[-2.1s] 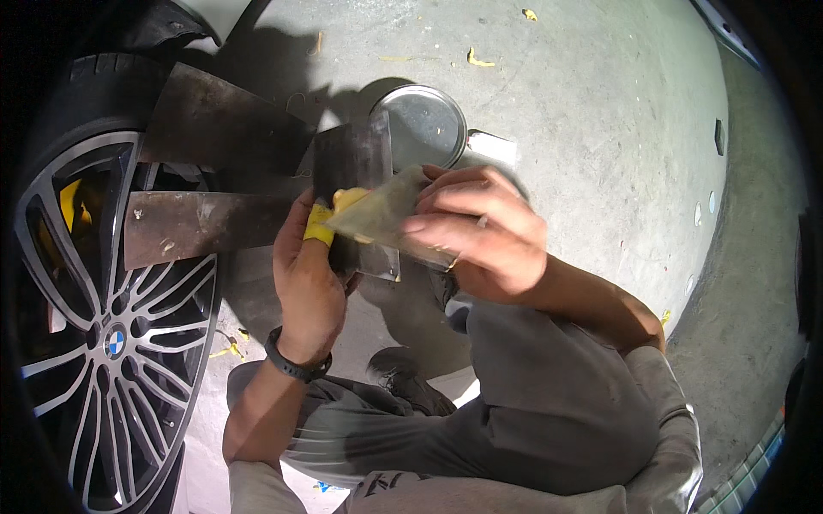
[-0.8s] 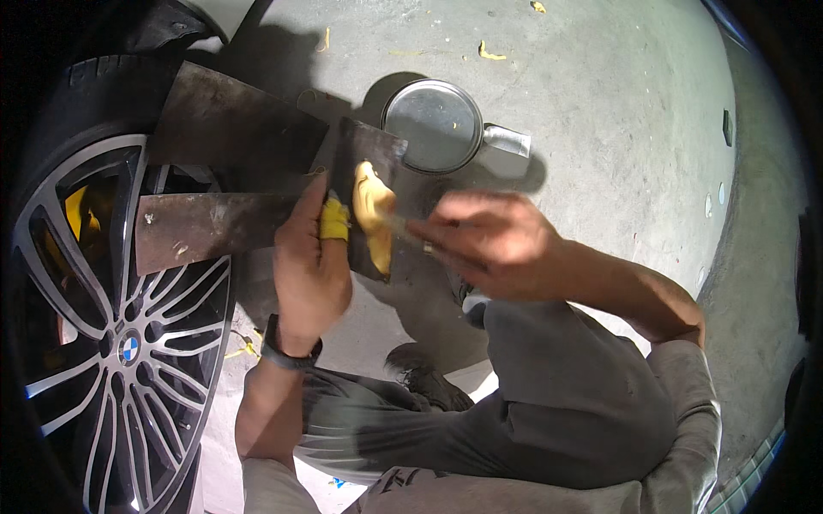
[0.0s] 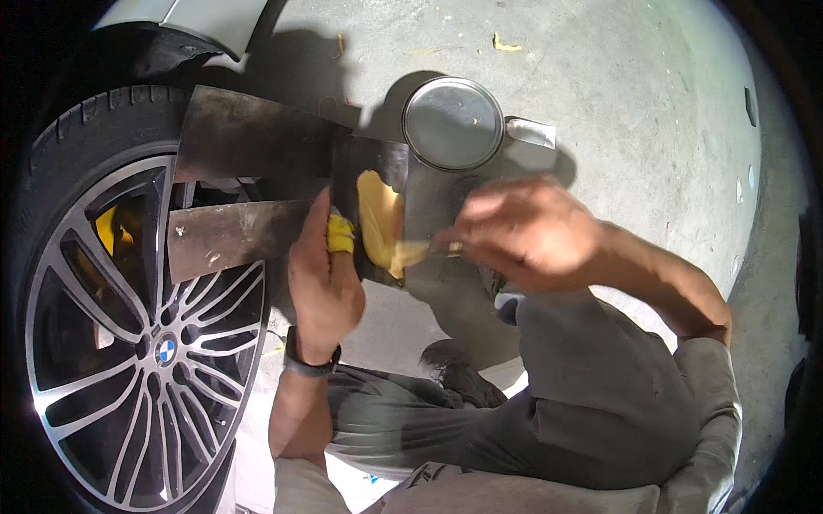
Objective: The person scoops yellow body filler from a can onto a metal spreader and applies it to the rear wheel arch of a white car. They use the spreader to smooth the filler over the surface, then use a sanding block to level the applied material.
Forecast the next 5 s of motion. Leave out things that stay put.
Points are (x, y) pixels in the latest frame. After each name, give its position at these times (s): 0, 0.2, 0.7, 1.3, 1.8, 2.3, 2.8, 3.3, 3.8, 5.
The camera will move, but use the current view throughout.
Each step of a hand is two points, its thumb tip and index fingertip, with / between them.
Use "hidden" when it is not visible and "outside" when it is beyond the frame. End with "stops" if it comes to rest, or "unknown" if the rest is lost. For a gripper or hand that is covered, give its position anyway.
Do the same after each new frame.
small pale plastic filler spreader: (422, 248) (415, 264) (418, 263) (434, 174) (438, 164) (460, 147) (466, 110) (491, 71) (469, 87) (529, 96)
dark metal mixing plate: (370, 208) (369, 207) (372, 208) (397, 211) (401, 201) (413, 180) (420, 150) (423, 108) (417, 128) (404, 158)
left hand: (339, 246)/(339, 188) (335, 246)/(335, 186) (341, 242)/(350, 185) (347, 241)/(358, 185) (346, 234)/(355, 179) (351, 216)/(358, 157) (355, 177)/(359, 117) (361, 127)/(361, 67) (356, 147)/(366, 87) (334, 198)/(349, 141)
right hand: (479, 233)/(452, 221) (475, 233)/(455, 228) (477, 249)/(447, 237) (482, 224)/(470, 220) (471, 217)/(451, 209) (501, 208)/(470, 193) (504, 179)/(482, 161) (521, 138)/(499, 115) (506, 147)/(485, 131) (565, 120)/(547, 74)

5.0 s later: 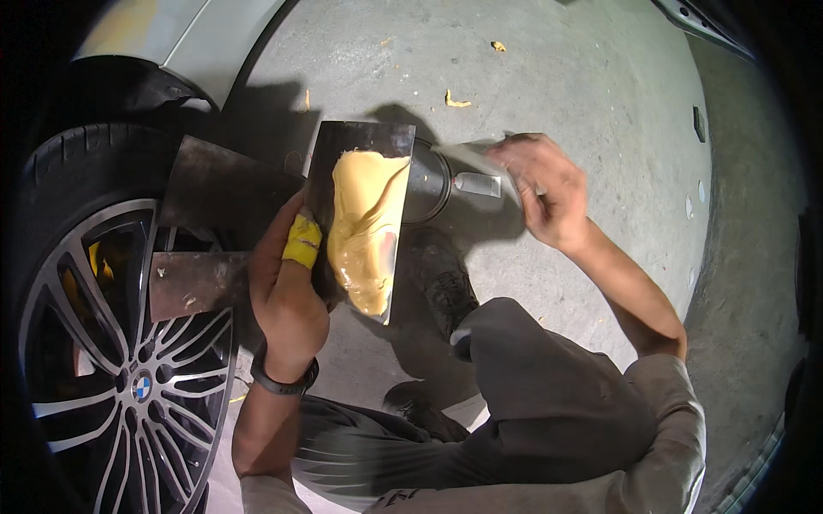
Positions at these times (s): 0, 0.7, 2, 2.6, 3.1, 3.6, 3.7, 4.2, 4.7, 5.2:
small pale plastic filler spreader: (471, 157) (422, 248) (404, 268) (420, 190) (414, 189) (419, 190) (404, 237) (408, 213) (418, 197) (424, 190)
dark metal mixing plate: (363, 216) (340, 186) (355, 202) (375, 211) (370, 214) (373, 214) (361, 208) (370, 211) stops
left hand: (303, 251)/(316, 200) (303, 221)/(312, 186) (330, 221)/(334, 183) (324, 236)/(337, 184) (318, 242)/(329, 185) (326, 241)/(338, 185) (319, 240)/(327, 182) stops
right hand: (502, 175)/(486, 137) (443, 236)/(423, 206) (445, 264)/(426, 254) (446, 241)/(427, 225) (443, 242)/(416, 225) (446, 231)/(433, 223) (443, 248)/(423, 240) (446, 235)/(426, 222) (442, 240)/(415, 225) (444, 237)/(418, 219)

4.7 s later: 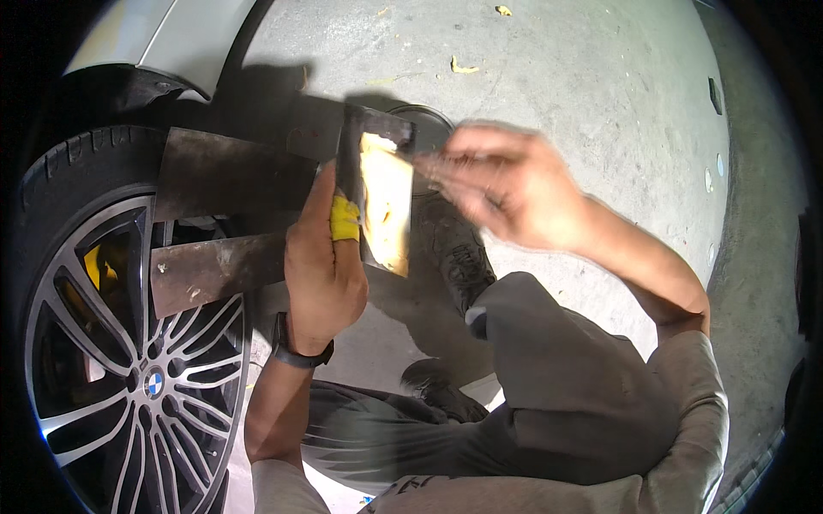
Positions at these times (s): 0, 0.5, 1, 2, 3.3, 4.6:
small pale plastic filler spreader: (424, 167) (430, 160) (419, 205) (419, 239) (420, 217) (422, 198)
left hand: (323, 219)/(328, 161) (319, 225)/(325, 163) (326, 239)/(320, 194) (311, 220)/(314, 177) (341, 208)/(343, 166) (324, 212)/(326, 165)
right hand: (453, 213)/(423, 197) (455, 209)/(426, 191) (457, 236)/(428, 218) (436, 229)/(417, 184) (461, 222)/(445, 214) (485, 219)/(447, 198)

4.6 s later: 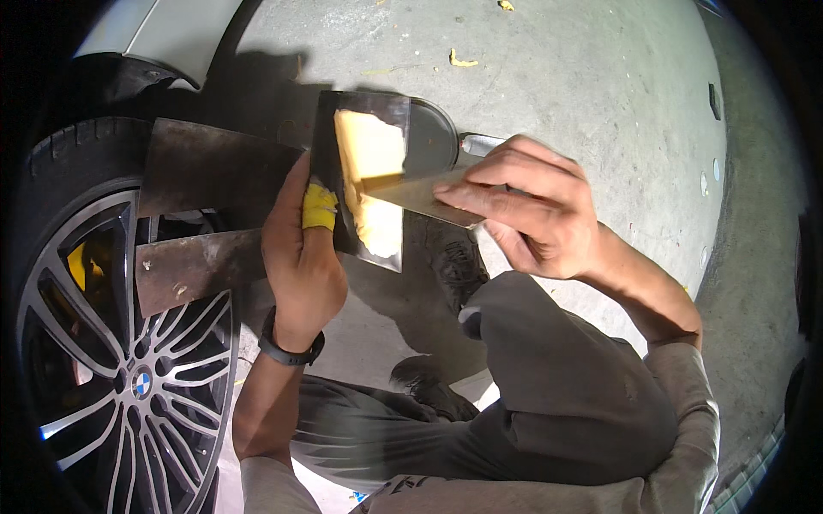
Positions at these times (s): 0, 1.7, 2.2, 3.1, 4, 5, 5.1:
small pale plastic filler spreader: (418, 195) (411, 221) (489, 108) (446, 211) (328, 124) outside hidden
dark metal mixing plate: (364, 177) (372, 173) (403, 193) (366, 148) hidden hidden hidden
long flexible steel blade: (208, 270) (208, 270) (208, 270) (208, 270) (217, 237) outside outside
left hand: (314, 207)/(317, 158) (329, 231)/(335, 178) (353, 231)/(336, 180) (342, 178)/(342, 145) (230, 324)/(242, 305) outside outside
right hand: (483, 218)/(444, 196) (431, 268)/(411, 255) (519, 114)/(493, 89) (452, 187)/(424, 165) (344, 122)/(312, 99) outside unknown

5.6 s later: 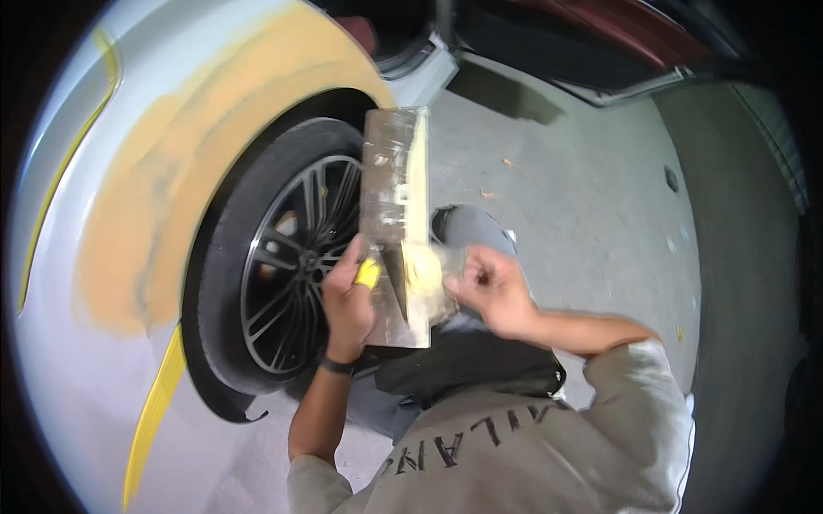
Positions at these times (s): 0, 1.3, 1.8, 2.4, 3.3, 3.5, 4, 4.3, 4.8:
small pale plastic filler spreader: (432, 278) (426, 145) (112, 293) (134, 311) (99, 278) (146, 295) (173, 282) (101, 225) (158, 258)
long flexible steel blade: (396, 227) (421, 278) (405, 268) (396, 263) (396, 264) (392, 262) (396, 277) (397, 264) (399, 280)
left hand: (367, 280)/(368, 238) (419, 304)/(435, 293) (409, 297)/(423, 282) (402, 306)/(418, 286) stops
right hand: (451, 276)/(452, 259) (435, 142)/(417, 126) (157, 233)/(111, 292) (164, 288)/(129, 308) (138, 228)/(97, 276) (168, 251)/(129, 292) (206, 285)/(175, 288) (154, 186)/(111, 212) (205, 255)/(169, 262)

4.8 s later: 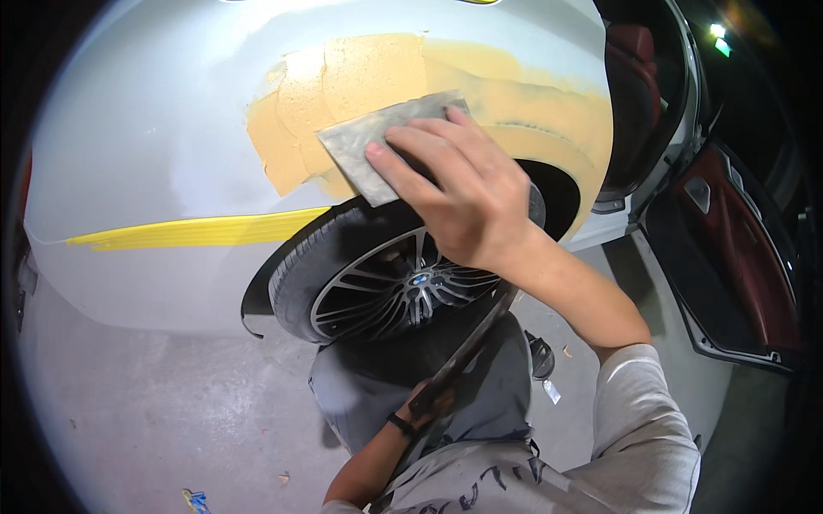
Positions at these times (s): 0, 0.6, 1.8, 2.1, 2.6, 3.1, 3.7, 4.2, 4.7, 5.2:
small pale plastic filler spreader: (377, 148) (415, 64) (531, 279) (482, 147) (470, 136) (471, 124) (488, 133) (474, 140) (485, 244) (472, 123)
long flexible steel blade: (463, 356) (469, 344) (427, 241) (373, 59) (360, 62) (363, 48) (373, 57) (374, 71) (402, 194) (362, 45)
left hand: (445, 381)/(465, 377) (445, 382)/(462, 377) (364, 294)/(382, 265) (168, 137)/(246, 58) (186, 129)/(251, 71) (175, 115)/(251, 51) (178, 131)/(256, 61) (186, 140)/(259, 69) (285, 256)/(304, 211) (176, 119)/(251, 53)
right hand: (412, 193)/(386, 162) (466, 104)/(433, 67) (545, 246)/(528, 196) (523, 93)/(489, 46) (510, 85)/(463, 50) (513, 67)/(472, 35) (523, 75)/(485, 45) (518, 86)/(469, 47) (537, 206)/(480, 160) (511, 63)/(471, 33)

